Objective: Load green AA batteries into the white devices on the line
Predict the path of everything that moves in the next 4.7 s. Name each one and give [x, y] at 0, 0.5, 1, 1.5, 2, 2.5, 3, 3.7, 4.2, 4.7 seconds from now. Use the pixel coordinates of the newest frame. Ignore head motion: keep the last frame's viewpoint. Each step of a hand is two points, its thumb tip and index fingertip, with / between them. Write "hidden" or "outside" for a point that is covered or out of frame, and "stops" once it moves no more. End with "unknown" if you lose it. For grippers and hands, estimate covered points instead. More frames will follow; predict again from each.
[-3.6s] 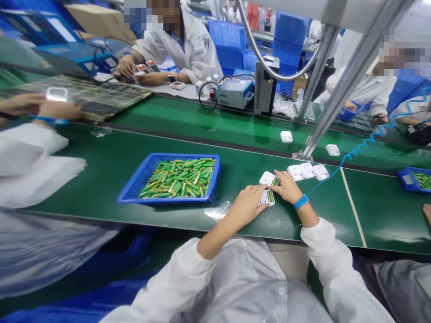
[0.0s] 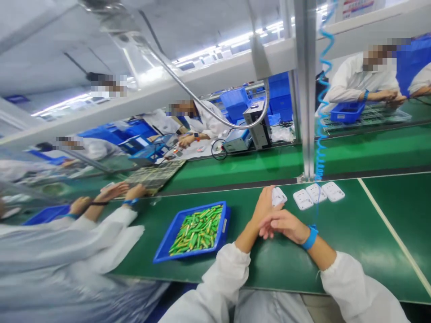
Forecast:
white plastic device: [277, 197] [261, 210] [260, 213] [245, 236] [246, 239] [247, 241] [248, 244] [252, 240] stops
white plastic device: [280, 195] [272, 199] [268, 201] [244, 220] [243, 221] [241, 222] [240, 223] [253, 219] [253, 218] [255, 216]
green AA batteries: hidden hidden hidden hidden hidden [197, 215] [257, 207] [274, 212] [272, 219] [270, 222]
left hand: [280, 203]/[276, 185] [276, 217]/[272, 198] [278, 215]/[277, 196] [276, 236]/[266, 210] [281, 235]/[274, 224] [277, 236]/[270, 224] [283, 251]/[266, 218] [270, 239]/[268, 222] stops
right hand: [269, 226]/[259, 229] [276, 210]/[271, 202] [277, 208]/[277, 198] [251, 204]/[252, 203] [208, 212]/[206, 211] [196, 219]/[200, 217] [255, 213]/[259, 210] [272, 214]/[274, 213] [273, 223]/[270, 221] [273, 226]/[267, 224]

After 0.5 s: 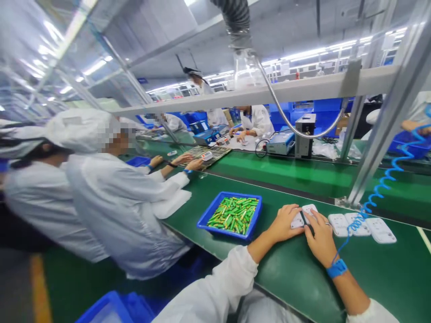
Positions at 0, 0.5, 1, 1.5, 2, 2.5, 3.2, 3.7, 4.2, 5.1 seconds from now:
white plastic device: [298, 220] [295, 222] [279, 239] [279, 242] [280, 245] [281, 248] [290, 246] stops
white plastic device: [310, 213] [305, 213] [280, 223] [280, 223] [279, 224] [278, 224] [293, 226] [294, 225] [295, 223] [297, 226]
green AA batteries: hidden hidden hidden hidden [239, 202] [292, 215] [306, 226] [304, 233] [300, 235] [304, 235]
left hand: [303, 232]/[303, 211] [306, 230]/[309, 211] [302, 252]/[298, 221] [308, 253]/[302, 238] [304, 253]/[298, 237] [308, 271]/[297, 229] [296, 252]/[298, 234] [296, 254]/[298, 234] [294, 255]/[298, 236] [304, 280]/[298, 240]
right hand: [308, 225]/[303, 214] [308, 224]/[308, 213] [286, 210]/[286, 209] [244, 202]/[242, 200] [238, 205]/[241, 205] [290, 220]/[293, 218] [304, 227]/[304, 227] [305, 237]/[301, 234] [303, 240]/[296, 236] [306, 230]/[305, 233]

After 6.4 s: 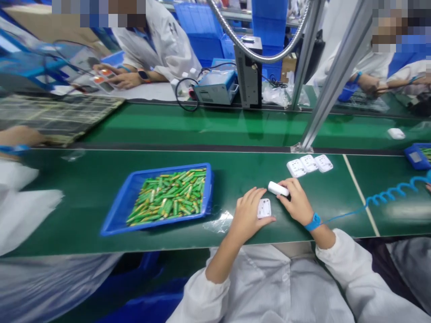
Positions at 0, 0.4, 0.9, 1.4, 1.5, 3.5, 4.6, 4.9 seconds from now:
white plastic device: [296, 168] [296, 168] [296, 168] [283, 179] [274, 190] hidden [270, 192] [270, 192]
white plastic device: [308, 163] [308, 163] [308, 163] [292, 169] [281, 177] hidden [260, 175] [260, 175]
white plastic device: [323, 163] [323, 163] [323, 163] [306, 162] [293, 166] [264, 161] stops
white plastic device: [264, 208] [265, 208] [268, 206] [276, 203] [276, 207] [278, 203] [274, 211] [273, 210]
white plastic device: [278, 189] [366, 187] [370, 188] [360, 192] [360, 192] hidden hidden hidden
green AA batteries: hidden hidden hidden hidden hidden [181, 193] [273, 204] [272, 209]
left hand: [274, 218]/[267, 191] [274, 217]/[270, 197] [273, 217]/[268, 195] [277, 221]/[273, 193] [277, 222]/[274, 195] [274, 213]/[271, 204] [271, 223]/[267, 207] [271, 223]/[267, 206]
right hand: [280, 194]/[277, 185] [361, 190]/[363, 183] [344, 177]/[346, 168] [287, 185]/[286, 170] [280, 197]/[275, 180] [181, 198]/[178, 195] [269, 207]/[267, 205] [273, 212]/[267, 205]

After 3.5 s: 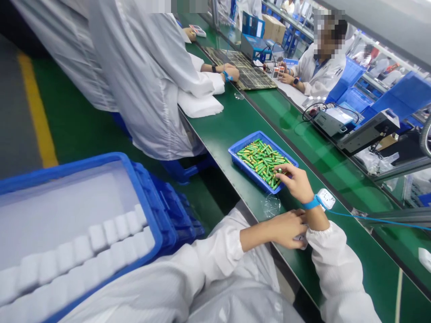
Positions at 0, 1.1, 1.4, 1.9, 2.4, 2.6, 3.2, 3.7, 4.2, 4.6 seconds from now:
white plastic device: [302, 239] [299, 239] [299, 238] [298, 239] [301, 239] [300, 238] [302, 238] [304, 250] [363, 271] [402, 316]
green AA batteries: [277, 171] [314, 240] [310, 242] [311, 243] [308, 241] [308, 240] [308, 241] [308, 257] hidden hidden
left hand: [306, 246]/[308, 237] [296, 251]/[305, 235] [298, 251]/[305, 234] [297, 250]/[304, 235] [297, 249]/[305, 236] [297, 249]/[304, 236] [297, 250]/[307, 235] [295, 259]/[307, 248] [324, 243]/[348, 232] [326, 219]/[344, 210]
right hand: [276, 174]/[273, 170] [311, 238]/[307, 235] [309, 245]/[306, 234] [310, 249]/[306, 238] [305, 254]/[312, 239] [302, 260]/[306, 242] [310, 252]/[313, 238] [309, 256]/[298, 254] [362, 284]/[361, 273] outside/[402, 312]

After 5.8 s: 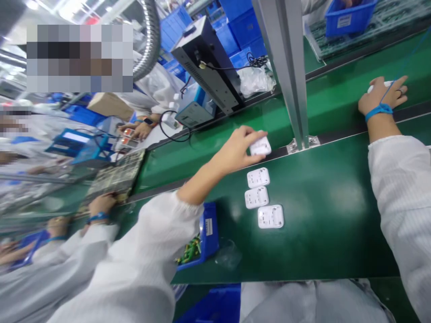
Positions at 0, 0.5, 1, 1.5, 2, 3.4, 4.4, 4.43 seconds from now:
white plastic device: [260, 146] [256, 262] [258, 272] [261, 264] [256, 267] [249, 269] [247, 273] [247, 273]
white plastic device: [376, 88] [363, 90] [328, 168] [282, 192] stops
green AA batteries: hidden hidden hidden hidden hidden [234, 233] [270, 246] [269, 246]
left hand: [263, 156]/[266, 134] [269, 255]/[265, 233] [270, 255]/[273, 239] [277, 255]/[277, 241] [276, 261]/[271, 240] [274, 262]/[266, 244] stops
right hand: [365, 89]/[372, 99] [349, 99]/[365, 85] [322, 168]/[327, 156] [296, 196]/[284, 189] [201, 246]/[194, 245] [231, 239]/[242, 226] [274, 260]/[269, 257] [275, 260]/[269, 257]

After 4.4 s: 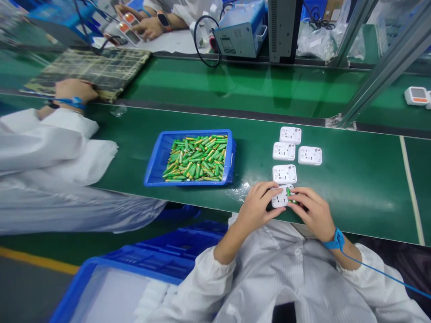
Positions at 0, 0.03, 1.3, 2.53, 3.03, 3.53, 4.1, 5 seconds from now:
white plastic device: [284, 174] [284, 174] [284, 174] [284, 174] [284, 174] [284, 174] [285, 170] [286, 187]
white plastic device: [284, 151] [284, 151] [284, 151] [284, 151] [284, 151] [284, 151] [284, 151] [276, 169]
white plastic device: [282, 196] [282, 197] [281, 196] [278, 195] [279, 196] [282, 207] [337, 184] hidden
green AA batteries: [289, 192] [288, 192] [289, 193] [289, 192] [290, 193] [295, 201] [341, 189] hidden
left hand: [284, 207]/[283, 191] [284, 207]/[283, 191] [285, 207]/[284, 191] [286, 205]/[283, 190] [285, 205]/[283, 189] [283, 215]/[282, 206] [297, 202]/[305, 179] [279, 202]/[282, 184]
right hand: [290, 203]/[285, 201] [291, 203]/[285, 200] [300, 194]/[295, 188] [289, 191]/[288, 188] [296, 202]/[288, 187] [284, 209]/[283, 200] [336, 192]/[330, 180] unknown

